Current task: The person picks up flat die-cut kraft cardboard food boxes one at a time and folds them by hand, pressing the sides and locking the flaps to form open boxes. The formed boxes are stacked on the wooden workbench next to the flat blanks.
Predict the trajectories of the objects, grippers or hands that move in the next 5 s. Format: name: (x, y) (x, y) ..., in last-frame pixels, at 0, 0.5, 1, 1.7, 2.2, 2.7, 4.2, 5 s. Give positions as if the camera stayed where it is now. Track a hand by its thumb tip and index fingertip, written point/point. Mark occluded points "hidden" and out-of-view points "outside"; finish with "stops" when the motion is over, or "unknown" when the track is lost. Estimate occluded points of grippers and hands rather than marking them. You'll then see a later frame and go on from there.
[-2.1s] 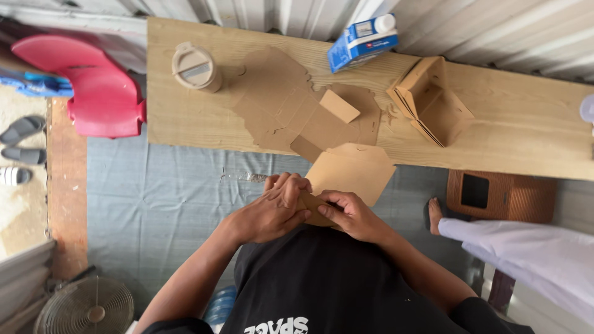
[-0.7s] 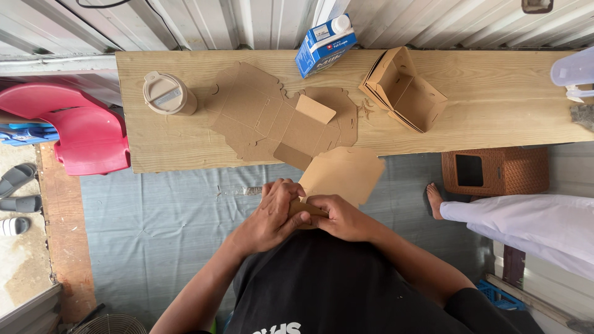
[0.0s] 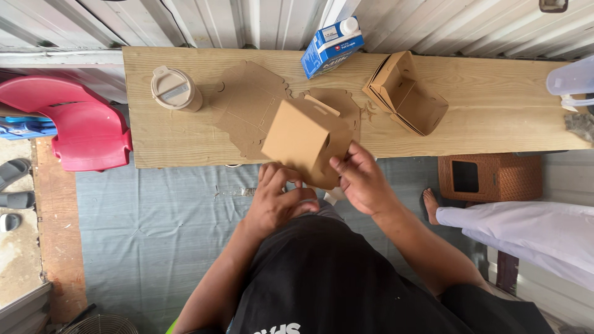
kraft cardboard food box: (308, 147) (330, 143) (327, 145) (328, 155) (321, 154) (324, 155) (336, 156) (338, 154)
left hand: (321, 211)/(314, 194) (315, 181)/(302, 173) (309, 171)/(295, 171) (311, 178)/(300, 176) (316, 182)/(284, 112) (324, 183)/(299, 123) (334, 181)/(310, 129) (326, 162)/(314, 131)
right hand: (335, 157)/(329, 143) (327, 173)/(322, 159) (324, 174)/(320, 154) (324, 182)/(317, 169) (325, 178)/(320, 158) (367, 160)/(339, 143) (353, 164)/(354, 154) (363, 160)/(351, 143)

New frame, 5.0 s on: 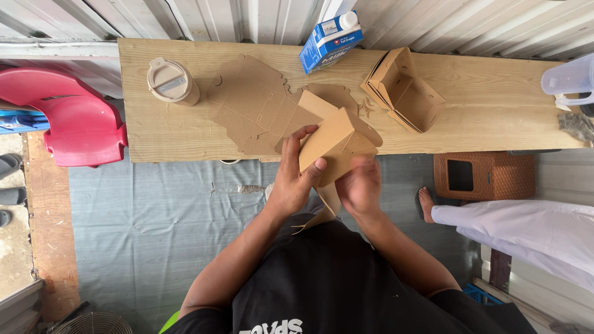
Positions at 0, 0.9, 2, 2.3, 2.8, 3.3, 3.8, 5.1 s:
kraft cardboard food box: (336, 152) (334, 153) (341, 140) (323, 145) (306, 154) (325, 160) (323, 160) (334, 137)
left hand: (324, 159)/(312, 128) (319, 158)/(304, 126) (318, 170)/(325, 142) (296, 157)/(312, 148) (284, 145)/(296, 146) (291, 155)/(309, 150) (318, 160)/(313, 162) (328, 147)/(323, 138)
right hand: (361, 158)/(349, 140) (346, 161)/(347, 152) (328, 156)/(323, 144) (314, 153)/(312, 139) (355, 157)/(371, 125) (354, 160)/(350, 150) (363, 175)/(346, 168) (341, 167)/(335, 165)

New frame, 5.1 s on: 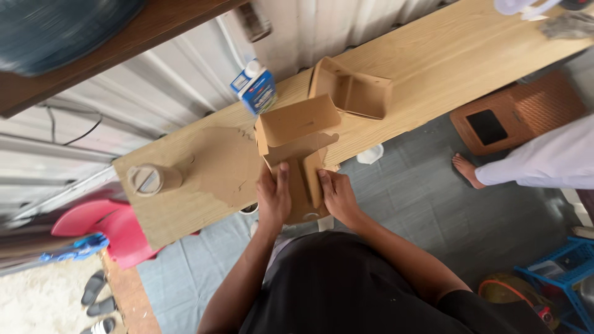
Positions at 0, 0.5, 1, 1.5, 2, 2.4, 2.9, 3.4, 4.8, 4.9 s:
kraft cardboard food box: (297, 153) (358, 138) (361, 150) (364, 139) (365, 149) (363, 157) (362, 154) (347, 162) (316, 194) (319, 204)
left hand: (285, 166)/(283, 160) (309, 189)/(320, 160) (312, 206)/(326, 179) (323, 188)/(318, 185) (318, 182)/(309, 184) (321, 181)/(312, 182) (325, 185)/(315, 187) (308, 192)/(303, 192) (323, 213)/(302, 189) (323, 220)/(309, 204)
right hand: (319, 175)/(317, 175) (360, 164)/(342, 181) (341, 178)/(335, 171) (340, 182)/(340, 185) (337, 181)/(331, 173) (338, 182)/(334, 169) (342, 185)/(336, 176) (329, 187)/(321, 180) (344, 221)/(328, 203) (346, 228)/(331, 213)

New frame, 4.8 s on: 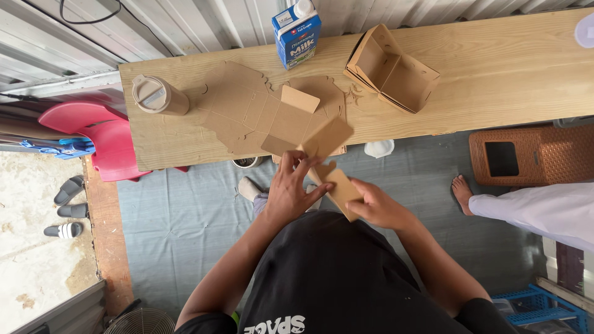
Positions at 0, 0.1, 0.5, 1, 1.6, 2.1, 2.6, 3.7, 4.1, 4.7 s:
kraft cardboard food box: (329, 167) (328, 177) (328, 178) (326, 180) (335, 197) (334, 202) (334, 203) (339, 182) (329, 186) (320, 182)
left hand: (331, 187)/(319, 156) (328, 194)/(320, 174) (329, 209)/(325, 174) (320, 201)/(309, 181) (316, 218)/(323, 204) (309, 229)/(320, 214) (311, 228)/(320, 218) (346, 225)/(315, 168) (296, 198)/(321, 145) (294, 200)/(308, 150)
right hand: (347, 203)/(336, 180) (347, 210)/(335, 191) (339, 212)/(337, 204) (336, 210)/(336, 208) (338, 206)/(335, 212) (336, 209)/(331, 216) (338, 212)/(334, 217) (348, 189)/(331, 176) (340, 177)/(341, 162) (324, 175)/(330, 149)

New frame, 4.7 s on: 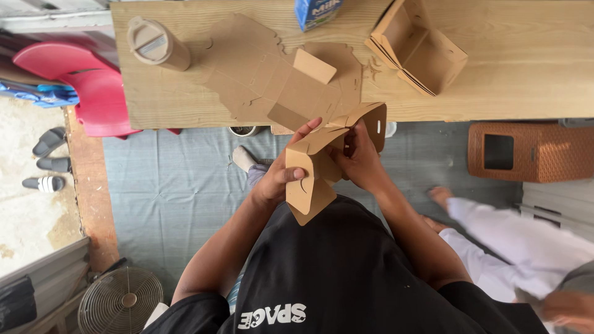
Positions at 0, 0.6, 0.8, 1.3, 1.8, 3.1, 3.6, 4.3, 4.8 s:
kraft cardboard food box: (327, 156) (290, 146) (286, 135) (267, 88) (196, 117) (141, 110) (147, 113) (160, 121) (174, 126)
left hand: (302, 172)/(318, 120) (261, 170)/(274, 110) (247, 150)/(264, 107) (207, 105)/(222, 81) (150, 101)/(147, 58) (97, 98)/(101, 75) (106, 104)/(98, 71) (122, 105)/(121, 81) (136, 108)/(132, 82)
right hand: (330, 149)/(340, 122) (297, 141)/(298, 111) (300, 120)/(303, 97) (241, 133)/(240, 112) (211, 113)/(214, 114) (158, 101)/(165, 108) (166, 107)/(174, 113) (174, 115)/(179, 117) (186, 119)/(192, 127)

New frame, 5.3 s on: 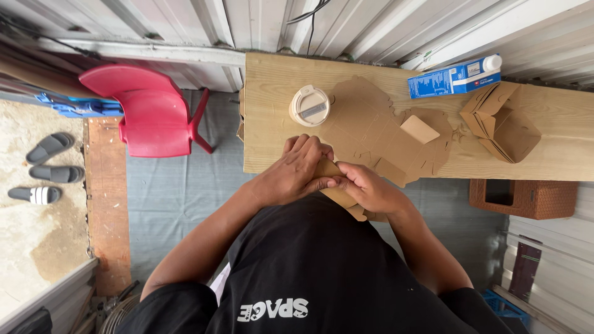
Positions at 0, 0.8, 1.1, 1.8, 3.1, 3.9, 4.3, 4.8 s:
kraft cardboard food box: (342, 188) (372, 186) (394, 127) (415, 129) (404, 163) (505, 142) (505, 137) (502, 145)
left hand: (335, 187)/(331, 156) (377, 188)/(386, 152) (398, 179)/(406, 155) (397, 153)/(390, 152) (401, 189)/(382, 130) (418, 201)/(415, 146) (390, 202)/(378, 154) (390, 196)/(378, 152)
right hand: (333, 182)/(331, 182) (360, 181)/(363, 176) (408, 135)/(399, 124) (413, 151)/(408, 138) (417, 182)/(402, 159) (513, 142)/(504, 136) (505, 122)/(498, 118) (494, 115)/(486, 126)

